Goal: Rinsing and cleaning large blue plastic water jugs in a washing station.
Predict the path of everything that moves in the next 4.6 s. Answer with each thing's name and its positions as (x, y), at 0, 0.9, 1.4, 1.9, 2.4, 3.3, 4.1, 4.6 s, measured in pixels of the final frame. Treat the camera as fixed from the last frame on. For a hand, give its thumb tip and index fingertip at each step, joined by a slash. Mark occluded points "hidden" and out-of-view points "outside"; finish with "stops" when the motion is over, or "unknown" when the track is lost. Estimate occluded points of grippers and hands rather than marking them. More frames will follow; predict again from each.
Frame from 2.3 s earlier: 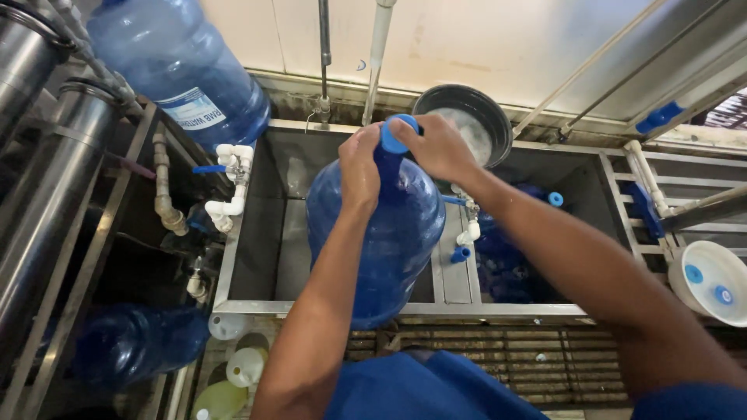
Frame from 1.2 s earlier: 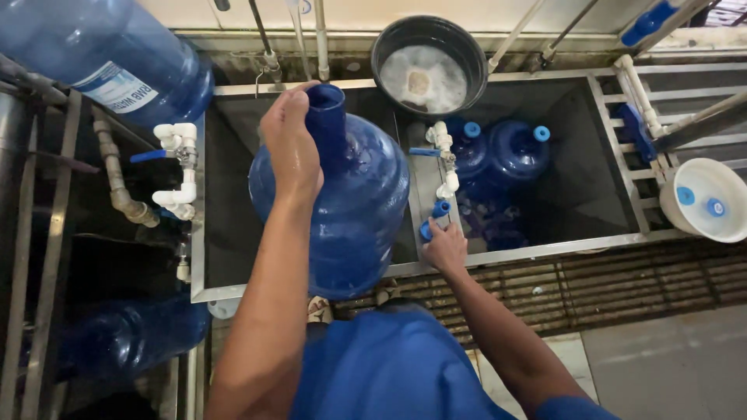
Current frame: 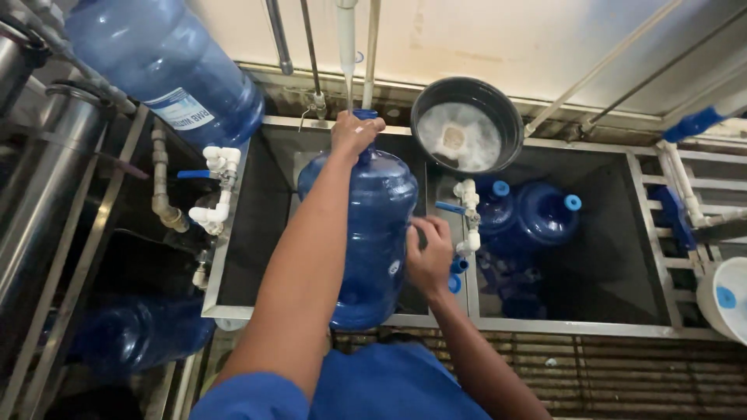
large blue water jug: (364, 228) (333, 175) (317, 159) (307, 157) (323, 167) (313, 167) (314, 170) (272, 152)
small white sticker: (393, 267) hidden hidden hidden hidden (355, 215) (350, 177) (348, 155)
left hand: (379, 124)/(366, 130) (320, 93)/(303, 77) (272, 65)/(254, 63) (261, 63)/(248, 58) (283, 82)/(268, 75) (291, 95)/(279, 88) (303, 117)/(294, 102) (162, 109)/(141, 100)
right hand: (413, 229)/(414, 222) (335, 95)/(336, 89) (318, 92)/(322, 67) (305, 102)/(297, 75) (331, 85)/(319, 73) (336, 113)/(346, 87) (318, 80)/(309, 78) (364, 144)/(365, 125)

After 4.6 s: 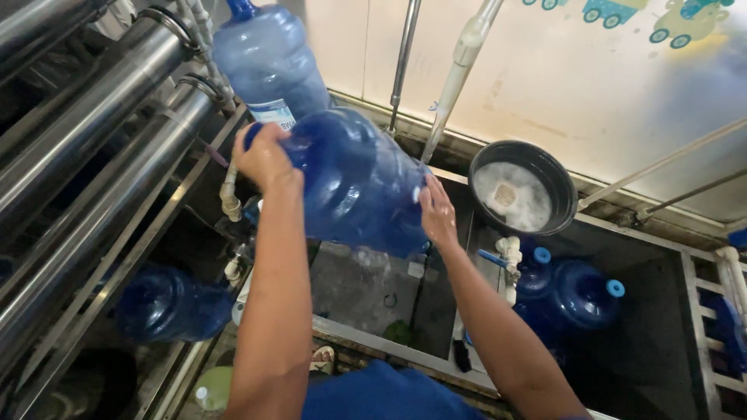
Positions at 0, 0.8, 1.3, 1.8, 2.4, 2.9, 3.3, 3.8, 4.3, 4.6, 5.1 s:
large blue water jug: (348, 181) (301, 264) (292, 278) (292, 281) (293, 283) (296, 281) stops
small white sticker: (417, 195) (355, 251) (347, 266) (356, 274) (361, 276) (365, 279) (368, 278) stops
left hand: (278, 129)/(264, 120) (190, 260)/(186, 259) (190, 280)/(179, 279) (201, 284)/(190, 276) (203, 286)/(190, 274) (208, 285)/(193, 274) (214, 286)/(198, 273) (220, 288)/(205, 273) (220, 287)/(206, 273) (218, 285)/(205, 272) (224, 280)/(206, 270)
right hand: (424, 190)/(427, 174) (363, 257)/(365, 251) (355, 270)/(358, 264) (364, 274)/(364, 274) (369, 275)/(372, 278) (375, 280)/(376, 281) (371, 282)/(377, 279) (381, 281)/(380, 284) stops

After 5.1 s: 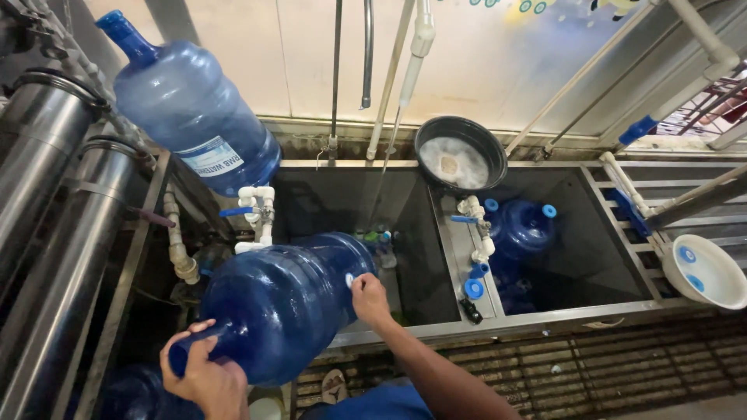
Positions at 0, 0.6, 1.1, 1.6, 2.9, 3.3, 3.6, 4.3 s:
large blue water jug: (282, 306) (279, 310) (281, 306) (283, 311) (285, 316) (285, 316) (286, 316) (311, 262)
small white sticker: (350, 280) (347, 286) (344, 283) (344, 291) (376, 273) (400, 251) (391, 260) hidden
left hand: (211, 336)/(189, 332) (197, 337)/(172, 334) (191, 346)/(170, 339) (187, 356)/(170, 347) (171, 365)/(157, 362) (169, 364)/(158, 364) (172, 365)/(153, 367) (208, 301)/(196, 300)
right hand: (357, 279)/(358, 283) (359, 284)/(359, 284) (346, 287)/(351, 283) (345, 284)/(356, 292) (382, 273)/(379, 286) (394, 265)/(405, 247) (394, 258)/(392, 252) (349, 196)/(356, 185)

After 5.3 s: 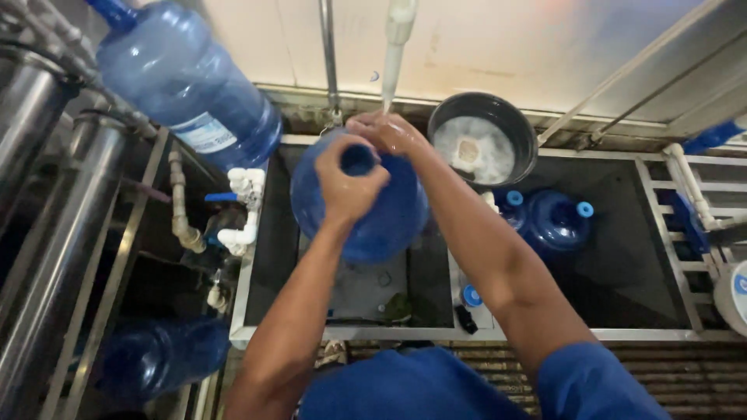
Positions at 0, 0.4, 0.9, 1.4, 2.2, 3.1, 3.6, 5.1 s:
large blue water jug: (364, 201) (378, 194) (379, 188) (372, 206) (330, 193) (334, 189) (323, 178) (269, 246)
left hand: (380, 166)/(368, 154) (457, 154)/(443, 142) (407, 112)/(399, 107) (368, 132)/(369, 117) (280, 120)/(264, 121) (309, 103)/(295, 98) (277, 110)/(264, 99) (180, 255)/(156, 244)
right hand: (353, 124)/(355, 123) (419, 179)/(431, 153) (423, 233)/(424, 230) (425, 253)/(402, 260) (398, 207)/(410, 203) (335, 124)/(333, 116) (353, 114)/(345, 99) (337, 243)/(342, 247)

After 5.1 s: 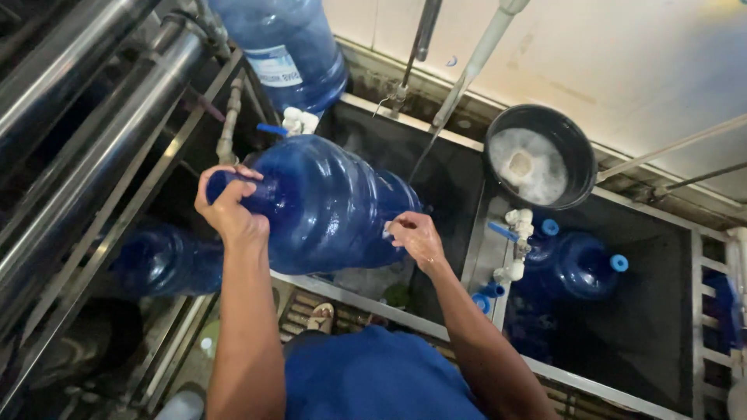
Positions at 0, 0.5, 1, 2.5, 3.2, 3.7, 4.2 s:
large blue water jug: (327, 205) (298, 226) (282, 231) (283, 228) (292, 230) stops
small white sticker: (388, 230) (363, 242) (351, 240) (353, 239) (363, 246) stops
left hand: (249, 188)/(231, 171) (223, 223)/(203, 206) (205, 229)/(184, 215) (214, 225)/(192, 209) (252, 232)/(229, 216) (247, 228)/(223, 211) (245, 230)/(224, 211)
right hand: (388, 224)/(389, 228) (363, 235)/(362, 239) (351, 234)/(353, 238) (354, 233)/(358, 244) (361, 238)/(364, 245) stops

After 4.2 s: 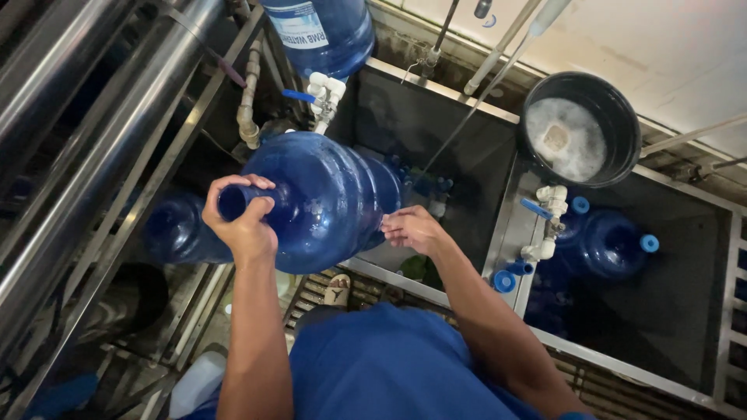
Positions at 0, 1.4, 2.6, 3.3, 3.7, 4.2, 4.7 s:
large blue water jug: (313, 201) (321, 202) (308, 199) (312, 200) (313, 195) (399, 142) (417, 108)
small white sticker: (384, 222) (388, 216) (375, 207) (381, 207) (442, 143) hidden hidden
left hand: (269, 203)/(247, 183) (239, 189)/(220, 179) (214, 180)/(203, 172) (221, 179)/(209, 173) (212, 175)/(198, 169) (352, 90)/(336, 82) (362, 36)/(346, 25)
right hand: (384, 216)/(384, 224) (385, 229)/(387, 224) (375, 222)/(376, 212) (384, 214)/(387, 209) (443, 146)/(447, 148) (461, 69)/(461, 75) (485, 95)/(483, 77)

